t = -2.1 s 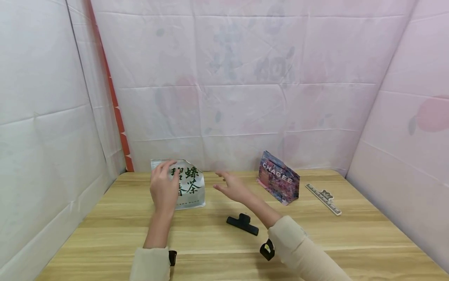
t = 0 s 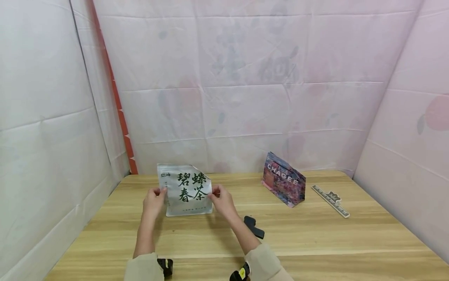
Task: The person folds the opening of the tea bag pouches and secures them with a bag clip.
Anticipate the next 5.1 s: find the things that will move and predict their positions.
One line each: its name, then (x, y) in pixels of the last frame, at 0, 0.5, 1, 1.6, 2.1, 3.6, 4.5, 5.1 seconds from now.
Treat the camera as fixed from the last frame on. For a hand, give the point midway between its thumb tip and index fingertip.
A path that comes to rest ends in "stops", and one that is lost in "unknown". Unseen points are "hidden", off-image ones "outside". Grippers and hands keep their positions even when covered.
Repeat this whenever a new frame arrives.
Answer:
left hand: (165, 192) (168, 193) (170, 194) (172, 196) (172, 197) (203, 165) (207, 175) (205, 174)
right hand: (215, 196) (218, 197) (219, 199) (223, 201) (222, 201) (223, 176) (215, 182) (214, 183)

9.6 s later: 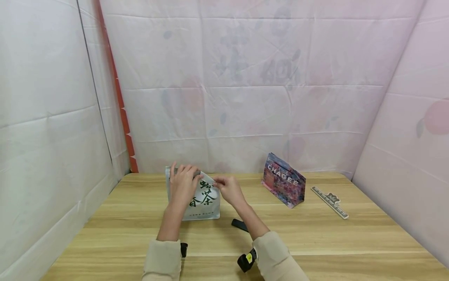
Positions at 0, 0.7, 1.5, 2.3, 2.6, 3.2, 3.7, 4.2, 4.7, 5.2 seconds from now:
right hand: (218, 185) (219, 187) (219, 186) (214, 183) (213, 180) (213, 181) (210, 178) (211, 178) (213, 180) (214, 181)

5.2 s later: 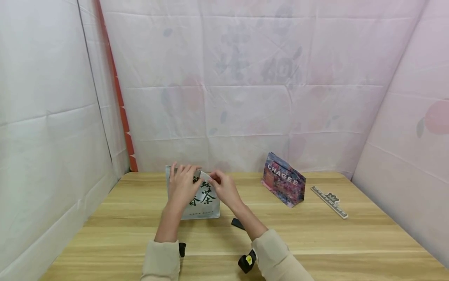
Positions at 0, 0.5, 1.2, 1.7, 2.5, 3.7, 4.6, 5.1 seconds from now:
black bag clip: (239, 224) (239, 224) (239, 224) (239, 224) (239, 224) (248, 225) (244, 217) (239, 211)
right hand: (214, 180) (216, 184) (220, 186) (220, 186) (238, 201) (255, 221) (250, 215) (248, 208)

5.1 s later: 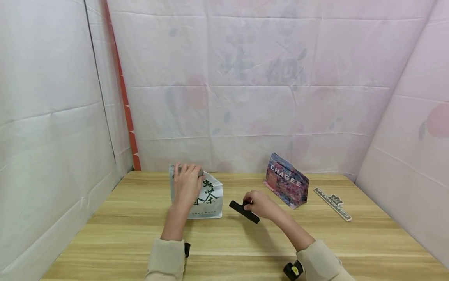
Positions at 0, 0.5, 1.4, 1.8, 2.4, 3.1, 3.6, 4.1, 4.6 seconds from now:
black bag clip: (245, 210) (243, 203) (237, 188) (234, 184) (227, 177) (223, 167) (219, 166) (216, 171) (217, 173)
right hand: (251, 208) (250, 201) (247, 186) (244, 182) (239, 176) (237, 165) (233, 165) (230, 169) (229, 172)

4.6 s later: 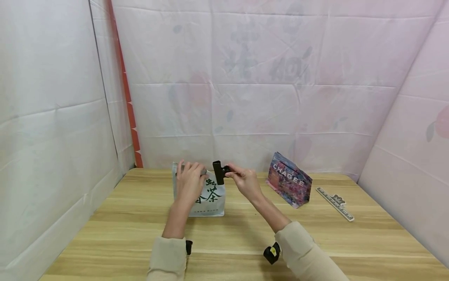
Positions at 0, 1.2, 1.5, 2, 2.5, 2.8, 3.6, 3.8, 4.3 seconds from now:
left hand: (213, 175) (211, 175) (212, 174) (185, 168) (184, 174) (184, 174) (186, 170) (188, 165) (201, 164)
right hand: (233, 171) (227, 174) (226, 174) (227, 172) (223, 173) (222, 173) (227, 169) (236, 166) (263, 166)

